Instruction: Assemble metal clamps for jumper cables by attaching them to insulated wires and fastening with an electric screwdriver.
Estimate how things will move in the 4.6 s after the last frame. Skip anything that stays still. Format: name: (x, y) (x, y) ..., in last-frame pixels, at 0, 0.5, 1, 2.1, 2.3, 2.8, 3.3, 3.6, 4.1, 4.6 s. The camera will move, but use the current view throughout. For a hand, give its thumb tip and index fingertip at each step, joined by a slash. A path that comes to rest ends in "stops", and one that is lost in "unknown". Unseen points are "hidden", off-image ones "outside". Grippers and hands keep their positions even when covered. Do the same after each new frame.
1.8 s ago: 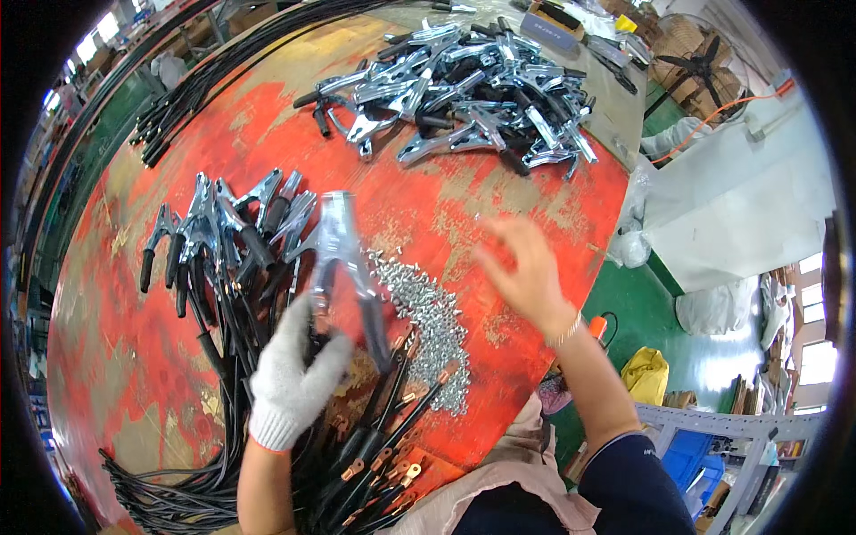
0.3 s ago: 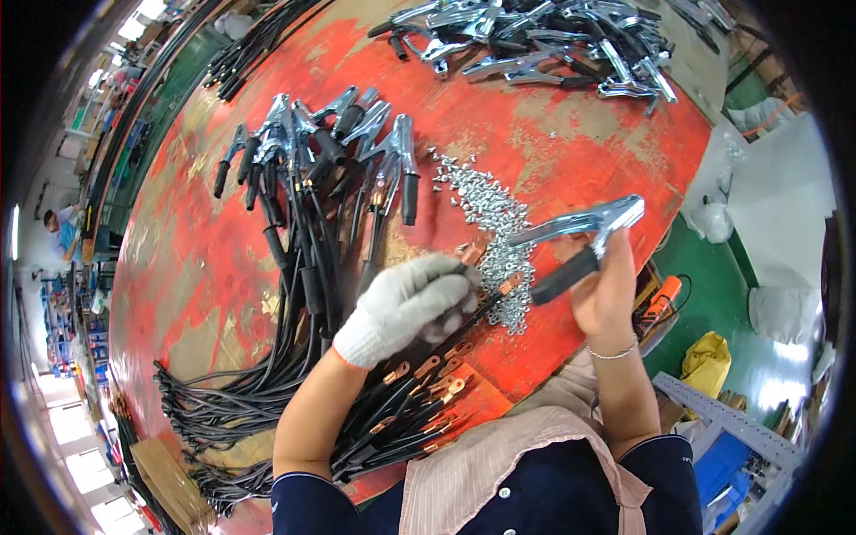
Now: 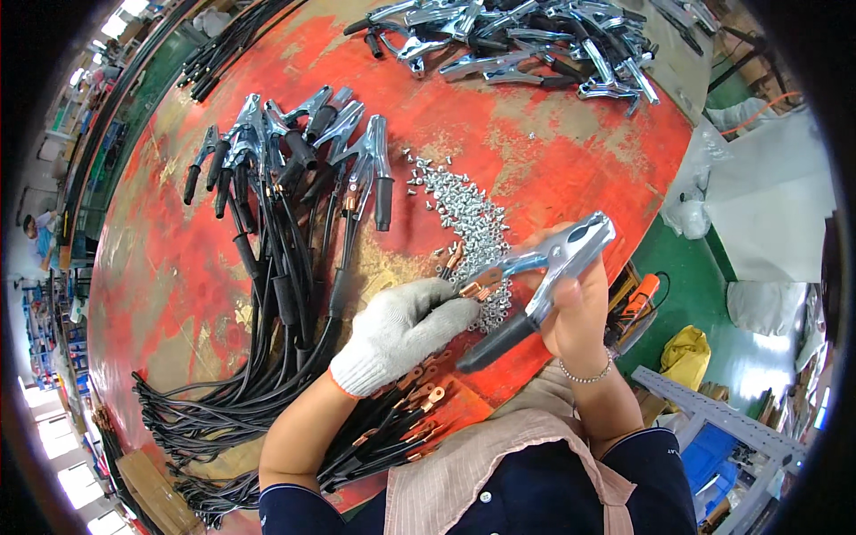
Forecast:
metal clamp with black grip: (555, 267) (562, 281) (554, 261) (546, 252) (555, 264) (451, 198) (512, 228) (522, 224) (525, 224) (511, 228)
black cable with copper lug: (461, 293) (461, 298) (468, 282) (471, 283) (467, 289) (410, 340) (460, 276) (470, 272) (467, 274) (456, 275)
left hand: (469, 308)/(461, 311) (471, 307)/(459, 317) (477, 292)/(476, 277) (471, 295)/(483, 282) (472, 298)/(477, 263) (429, 248)/(451, 238) (463, 279)/(471, 253) (469, 284)/(472, 257) (467, 288)/(468, 261) (461, 283)/(465, 251)
right hand: (568, 282)/(551, 228) (567, 313)/(556, 244) (587, 247)/(544, 221) (495, 264)/(491, 263) (521, 265)/(507, 261) (510, 348)/(517, 341) (528, 298)/(536, 291) (492, 274)/(494, 259) (482, 271)/(487, 253) (475, 277)/(482, 255)

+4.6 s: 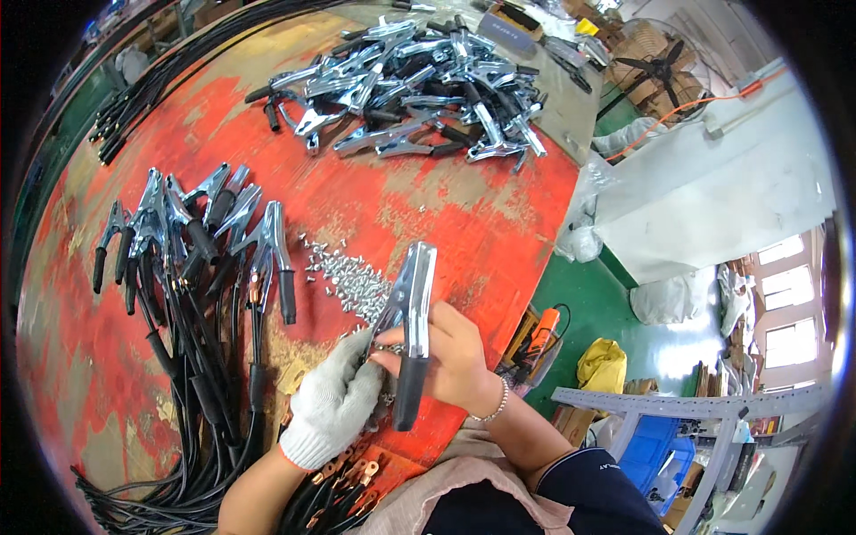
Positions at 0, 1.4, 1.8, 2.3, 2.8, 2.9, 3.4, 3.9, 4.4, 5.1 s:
metal clamp with black grip: (412, 310) (425, 307) (424, 306) (360, 277) (191, 261) stops
black cable with copper lug: (365, 358) (374, 357) (372, 356) (317, 328) (235, 345) (249, 342) stops
metal clamp with black grip: hidden (372, 142) (372, 142) (372, 142) (357, 144) (356, 143) (497, 155) (518, 276) (501, 318) (479, 332)
black cable with copper lug: hidden hidden hidden hidden (345, 385) (345, 385) (322, 354) (286, 352) (365, 337) (382, 353)
left hand: (371, 367)/(369, 334) (373, 369)/(370, 336) (373, 370)/(368, 337) (318, 344)/(315, 304) (210, 358)/(189, 358) (256, 385)/(241, 373) (324, 365)/(311, 352) (293, 376)/(290, 357) (370, 352)/(362, 353) (386, 364)/(372, 372)
right hand: (384, 360)/(388, 340) (406, 371)/(398, 349) (410, 367)/(394, 350) (418, 337)/(412, 318) (359, 150)/(351, 130) (362, 141)/(362, 133) (516, 169)/(507, 145) (562, 289)/(539, 262) (519, 316)/(502, 276) (487, 347)/(468, 288)

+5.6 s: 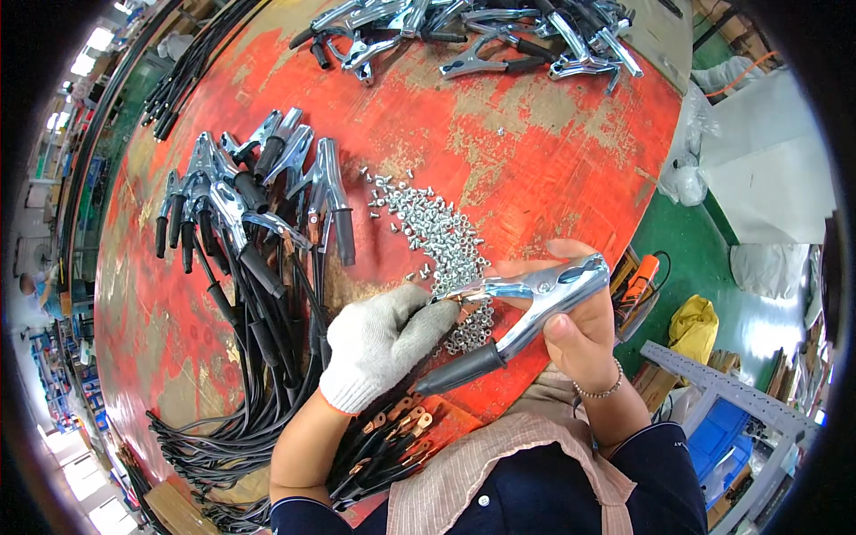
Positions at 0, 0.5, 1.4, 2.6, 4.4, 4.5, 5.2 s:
metal clamp with black grip: (543, 300) (536, 290) (495, 262) (404, 224) (498, 245) stops
black cable with copper lug: (441, 298) (444, 292) (432, 291) (393, 374) (440, 295) stops
left hand: (451, 311)/(433, 317) (446, 294)/(444, 273) (428, 305)/(438, 288) (398, 280)/(419, 256) (435, 310)/(440, 279) stops
right hand: (556, 319)/(548, 237) (548, 307)/(536, 226) (486, 238)/(476, 231) (487, 369)/(479, 359) (455, 294)/(452, 278) stops

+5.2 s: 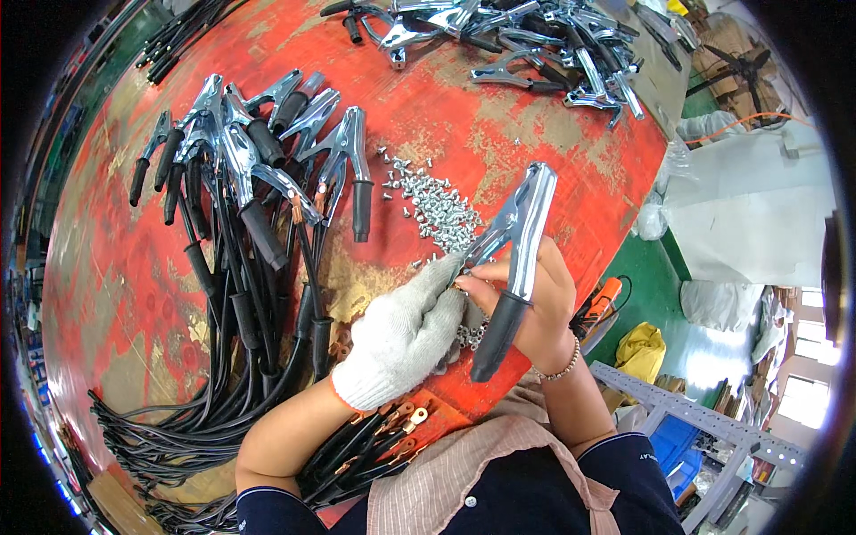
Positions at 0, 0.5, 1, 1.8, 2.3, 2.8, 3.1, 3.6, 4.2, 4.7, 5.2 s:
metal clamp with black grip: (520, 241) (517, 243) (494, 245) (241, 170) stops
black cable with copper lug: (455, 282) (454, 285) (439, 286) (303, 270) hidden hidden hidden hidden hidden hidden hidden
metal clamp with black grip: hidden hidden hidden (620, 61) (633, 104) (622, 217) (605, 294) (564, 313) (558, 316) (497, 274) (519, 276)
black cable with copper lug: hidden hidden hidden (442, 342) (395, 306) (386, 258) (448, 304) (464, 329) (468, 327) (454, 296) (457, 303)
left hand: (454, 299)/(456, 262) (449, 300)/(454, 266) (432, 293)/(436, 257) (292, 316)/(278, 298) (396, 314)/(381, 306) (390, 265)/(407, 266) (455, 319)/(455, 318) (471, 344)/(459, 332) (464, 340)/(463, 330) (453, 305)/(454, 299) (457, 313)/(462, 298)
right hand: (468, 287)/(477, 267) (477, 307)/(477, 283) (478, 304)/(471, 283) (608, 59)/(606, 58) (656, 123)/(638, 110) (632, 260)/(621, 224) (633, 302)/(608, 268) (585, 311)/(563, 278) (581, 316)/(553, 285) (548, 264)/(535, 232) (506, 272)/(503, 256)

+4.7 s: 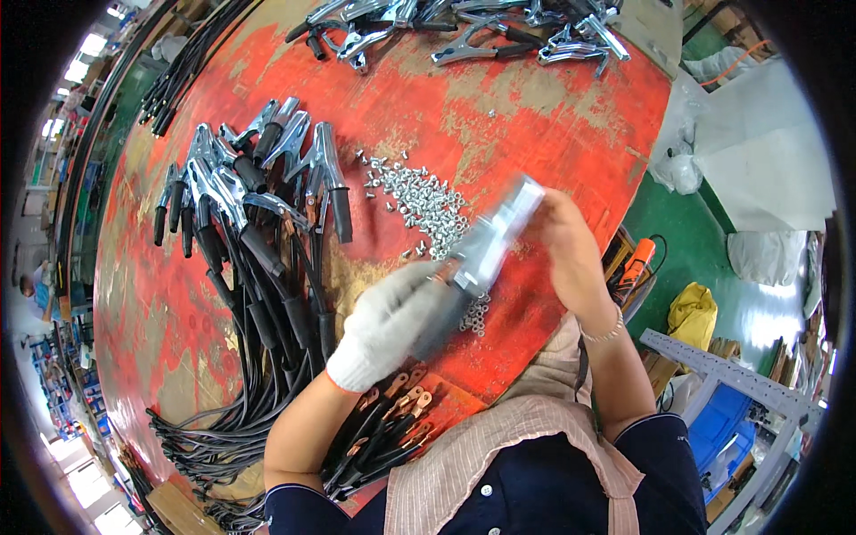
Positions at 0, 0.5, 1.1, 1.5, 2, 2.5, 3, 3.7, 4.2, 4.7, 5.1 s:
metal clamp with black grip: (484, 251) (496, 252) (523, 284) (462, 239) (421, 221) (438, 215) (444, 216) (442, 219) (444, 214) (442, 217) (451, 218)
black cable with copper lug: (435, 280) (437, 286) (447, 304) (417, 278) hidden hidden hidden hidden hidden hidden (411, 263)
left hand: (439, 288)/(446, 282) (441, 295)/(452, 280) (453, 319)/(462, 301) (423, 291)/(428, 257) (410, 272)/(429, 257) (419, 264)/(432, 243) (423, 262)/(434, 242) (421, 263)/(433, 243) (424, 265)/(429, 238) (420, 268)/(426, 238) (426, 274)/(431, 244)
right hand: (531, 234)/(519, 202) (494, 248)/(490, 232) (484, 288)/(475, 279) (517, 249)/(511, 234) (488, 245)/(496, 234) (438, 261)/(434, 235) (440, 261)/(434, 230) (443, 259)/(434, 231) (431, 263)/(432, 242) (420, 261)/(428, 239) (445, 259)/(441, 243)

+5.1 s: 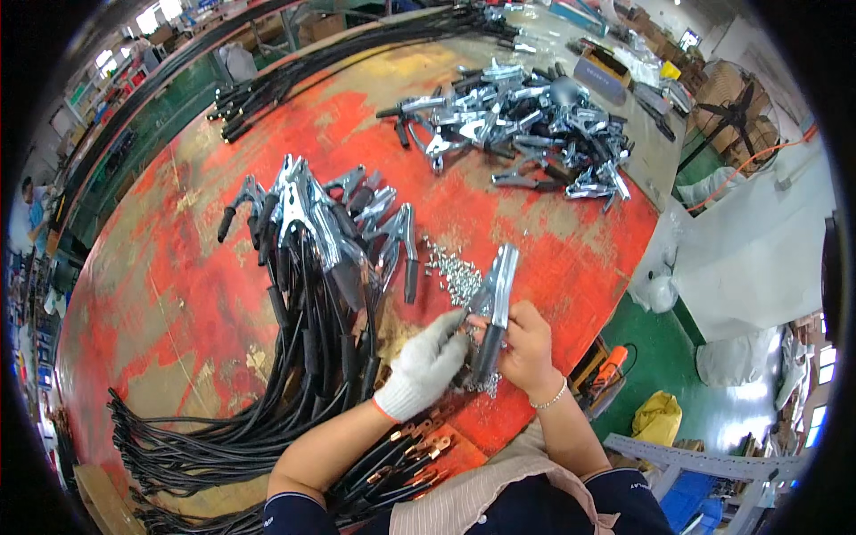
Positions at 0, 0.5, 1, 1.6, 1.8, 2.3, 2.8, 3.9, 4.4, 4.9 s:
metal clamp with black grip: (496, 301) (496, 304) (324, 219) (286, 211) stops
black cable with copper lug: (459, 329) (459, 338) (367, 315) (331, 286) stops
metal clamp with black grip: hidden hidden hidden (627, 162) (639, 151) (631, 223) (624, 253) (578, 343) (572, 352) (558, 332)
black cable with copper lug: hidden hidden (425, 384) (425, 384) (443, 372) (321, 320) (375, 286) (498, 357) (493, 358) (498, 342)
left hand: (465, 340)/(469, 320) (462, 341)/(465, 321) (322, 287)/(315, 259) (344, 400)/(338, 386) (432, 386)/(418, 379) (323, 329)/(321, 323) (407, 280)/(401, 265) (495, 368)/(492, 364) (498, 369)/(487, 370) (495, 352)/(504, 343)
right hand: (483, 331)/(486, 318) (491, 347)/(498, 338) (581, 249)/(592, 229) (623, 170)/(630, 161) (634, 169)/(638, 163) (629, 260)/(629, 241) (620, 282)/(620, 264) (595, 344)/(580, 319) (581, 361)/(572, 328) (573, 316)/(546, 292)

